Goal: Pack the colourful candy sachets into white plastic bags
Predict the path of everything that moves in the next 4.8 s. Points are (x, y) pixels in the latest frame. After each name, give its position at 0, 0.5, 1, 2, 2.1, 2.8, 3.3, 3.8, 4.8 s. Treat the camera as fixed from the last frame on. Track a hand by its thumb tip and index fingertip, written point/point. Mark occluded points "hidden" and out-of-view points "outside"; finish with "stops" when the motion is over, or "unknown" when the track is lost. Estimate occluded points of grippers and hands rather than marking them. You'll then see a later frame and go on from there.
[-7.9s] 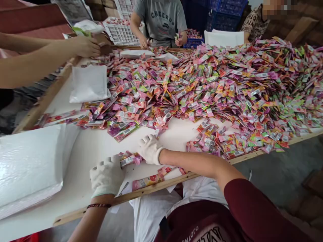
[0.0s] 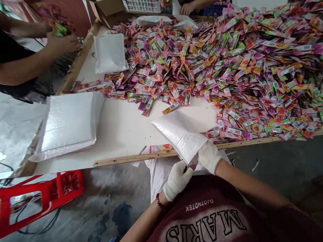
white padded plastic bag: (179, 136) (168, 137) (175, 145) (173, 145) (173, 144) (170, 136) (170, 136) (168, 139) (158, 138)
left hand: (194, 166)/(189, 174) (184, 170)/(180, 179) (163, 158)/(165, 168) (152, 167)/(155, 173) (149, 167)/(150, 162) (158, 159)/(153, 168) (153, 153)/(151, 162) (153, 154)/(148, 159) (160, 156)/(158, 163)

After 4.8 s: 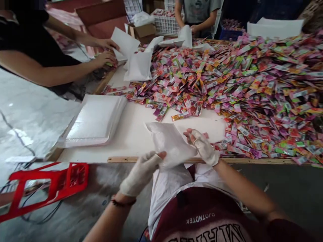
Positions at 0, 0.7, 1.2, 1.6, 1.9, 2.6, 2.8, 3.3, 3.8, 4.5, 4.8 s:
bunch of colourful candy sachets: hidden hidden hidden hidden hidden hidden hidden hidden hidden (156, 129) (168, 144)
right hand: (190, 140)/(185, 132) (262, 106)/(281, 92) (250, 101)/(251, 92) (231, 116)/(230, 97) (232, 120)/(232, 113) (229, 129)/(225, 125) (220, 127)/(214, 123) (217, 133)/(214, 130) (213, 136)/(206, 129) (208, 136)/(203, 130) (181, 150)/(177, 144)

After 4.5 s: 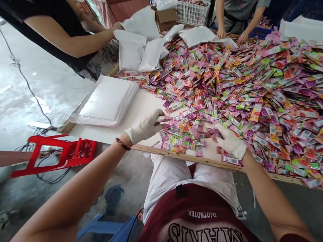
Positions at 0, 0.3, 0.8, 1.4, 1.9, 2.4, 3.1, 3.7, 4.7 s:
bunch of colourful candy sachets: (164, 120) (173, 138) (161, 135) (157, 135) (190, 128) (193, 135) (183, 142) (197, 140) (179, 143)
left hand: (164, 124)/(166, 119) (160, 138)/(168, 136) (154, 137)/(163, 134) (153, 137)/(158, 133) (187, 134)/(190, 128) (187, 143)/(190, 138) (174, 144)/(177, 139) (186, 142)/(186, 139) (172, 144)/(176, 139)
right hand: (215, 138)/(211, 131) (185, 146)/(182, 140) (202, 153)/(198, 146) (225, 143)/(224, 137) (225, 138)/(216, 132) (209, 138)/(204, 130) (200, 146)/(204, 139) (212, 151)/(207, 139) (228, 143)/(226, 136)

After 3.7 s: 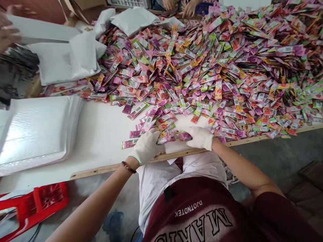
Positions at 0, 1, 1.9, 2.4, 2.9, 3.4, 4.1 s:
bunch of colourful candy sachets: (171, 136) (155, 146) (198, 136) (204, 136) (175, 133) (174, 131) (183, 127)
left hand: (160, 143)/(159, 139) (146, 150)/(150, 144) (201, 141)/(200, 137) (203, 140)/(202, 134) (179, 139)/(178, 138) (179, 135)/(177, 131) (184, 126)/(186, 128)
right hand: (188, 141)/(181, 131) (202, 128)/(199, 122) (225, 125)/(223, 122) (236, 134)/(232, 126) (223, 144)/(220, 136) (233, 119)/(229, 108) (180, 138)/(182, 124)

